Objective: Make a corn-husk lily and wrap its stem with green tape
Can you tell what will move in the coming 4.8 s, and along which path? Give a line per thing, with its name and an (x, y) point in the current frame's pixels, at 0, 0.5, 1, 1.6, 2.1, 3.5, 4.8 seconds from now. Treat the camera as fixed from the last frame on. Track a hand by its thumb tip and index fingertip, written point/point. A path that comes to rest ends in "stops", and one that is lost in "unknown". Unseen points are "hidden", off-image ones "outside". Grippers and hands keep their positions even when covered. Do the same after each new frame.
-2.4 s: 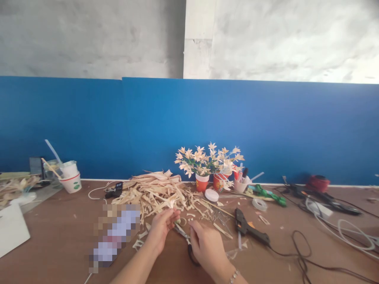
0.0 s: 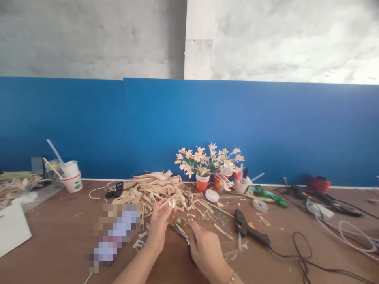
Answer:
corn-husk lily on a wire stem: (172, 204) (173, 203) (172, 204) (171, 204) (173, 206) (189, 220) (193, 226)
left hand: (171, 206)/(168, 200) (172, 207)/(171, 205) (173, 207)/(172, 209) (172, 208)/(169, 202) (176, 210)/(177, 209) (189, 228)/(187, 230) (194, 233)/(191, 237)
right hand: (194, 231)/(187, 229) (194, 231)/(188, 228) (194, 230)/(189, 232) (195, 227)/(191, 227) (191, 230)/(187, 232) (194, 218)/(188, 220) (191, 225)/(191, 217)

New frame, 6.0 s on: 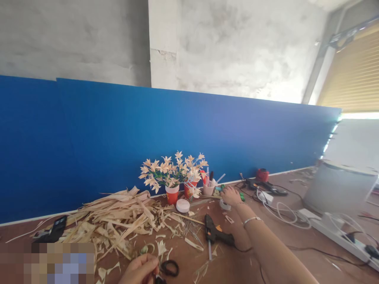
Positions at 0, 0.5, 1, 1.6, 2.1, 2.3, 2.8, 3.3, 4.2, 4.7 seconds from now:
corn-husk lily on a wire stem: hidden hidden (160, 247) (158, 242) (160, 246) (160, 245) (160, 244) (159, 244) (156, 240) (157, 240)
green tape strip: (224, 190) (223, 188) (232, 193) (181, 228) (177, 227) stops
black hot glue gun: (213, 232) (213, 232) (213, 232) (213, 232) (213, 232) (210, 229) (216, 229) (205, 236) (175, 254) (175, 254)
right hand: (223, 192)/(221, 194) (224, 190)/(220, 189) (228, 188)/(226, 191) (161, 240)/(159, 230) (205, 227)/(199, 220) (224, 238)/(218, 227) (221, 233)/(219, 231) unknown

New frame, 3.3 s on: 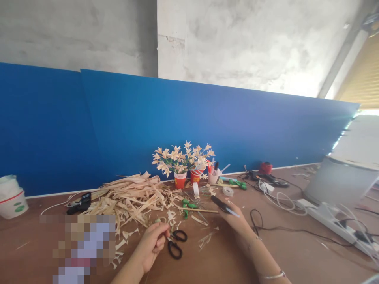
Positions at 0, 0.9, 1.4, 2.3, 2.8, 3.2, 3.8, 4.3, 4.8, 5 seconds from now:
black hot glue gun: (210, 214) (185, 224) (185, 225) (184, 227) (184, 225) (184, 227) (183, 227) (195, 214) (218, 212) (218, 215)

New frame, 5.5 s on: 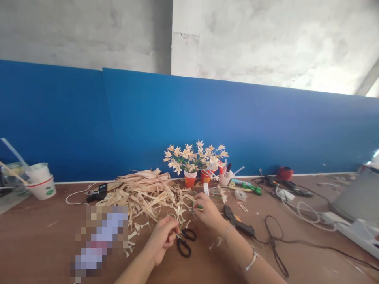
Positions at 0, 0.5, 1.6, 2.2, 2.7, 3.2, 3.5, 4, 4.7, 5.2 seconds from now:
green tape strip: (195, 207) (198, 197) (188, 232) (188, 240) (185, 245) (191, 247) (190, 249) (192, 249) (192, 248) (188, 243)
left hand: (179, 222)/(176, 226) (172, 217)/(178, 222) (177, 216)/(180, 221) (176, 214)/(179, 218) (175, 216)/(179, 218) (177, 217)/(179, 226) (176, 220)/(177, 232) (176, 222)/(178, 234) (176, 222)/(177, 235) (175, 221)/(178, 231)
right hand: (196, 209)/(194, 211) (199, 185)/(202, 187) (186, 213)/(186, 213) (183, 217)/(185, 218) (178, 226)/(179, 223) (180, 217)/(182, 221) (179, 217)/(182, 222) (178, 218)/(182, 223) (178, 218)/(182, 222) (180, 214)/(184, 221)

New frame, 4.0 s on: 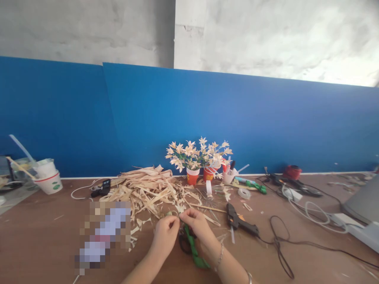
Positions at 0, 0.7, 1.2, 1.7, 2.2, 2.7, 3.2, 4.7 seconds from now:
corn-husk lily on a wire stem: (180, 208) (180, 208) (179, 205) (182, 208) (186, 207) (186, 206) (178, 203) (184, 223)
green tape strip: (193, 247) (193, 246) (190, 241) (188, 236) (188, 226) (186, 231) (185, 235) (188, 240)
left hand: (178, 219)/(179, 231) (178, 219)/(179, 232) (177, 218)/(180, 228) (177, 220)/(181, 233) (178, 217)/(183, 220) (183, 221)/(182, 212) (175, 208)/(174, 213) (180, 214)/(180, 217)
right hand: (180, 215)/(183, 220) (180, 215)/(184, 219) (182, 212)/(186, 218) (182, 214)/(183, 220) (185, 212)/(189, 219) (185, 213)/(187, 218) (187, 214)/(187, 209) (185, 215)/(181, 217)

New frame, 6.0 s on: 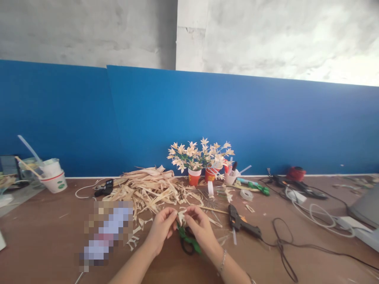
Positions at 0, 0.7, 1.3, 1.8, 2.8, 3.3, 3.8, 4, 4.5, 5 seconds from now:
corn-husk lily on a wire stem: (182, 215) (188, 217) (187, 216) (186, 217) (186, 218) (186, 218) (187, 219) (188, 221) (186, 228) (186, 221)
green tape strip: (188, 238) (185, 237) (188, 239) (187, 241) (183, 233) (187, 235) (180, 225) (180, 228) (188, 236) (180, 229)
left hand: (180, 211)/(178, 217) (183, 215)/(183, 218) (181, 217)/(182, 214) (184, 217)/(182, 220) (185, 217)/(182, 221) (182, 216)/(181, 218) (181, 212)/(179, 219) (182, 214)/(179, 220) (182, 216)/(180, 220) (182, 218)/(180, 223)
right hand: (185, 215)/(185, 214) (188, 220)/(184, 216) (185, 219)/(186, 215) (188, 220)/(186, 218) (188, 220)/(186, 219) (185, 224)/(185, 224) (184, 225)/(183, 215) (187, 223)/(184, 219) (185, 224)/(185, 225) (185, 225)/(184, 221)

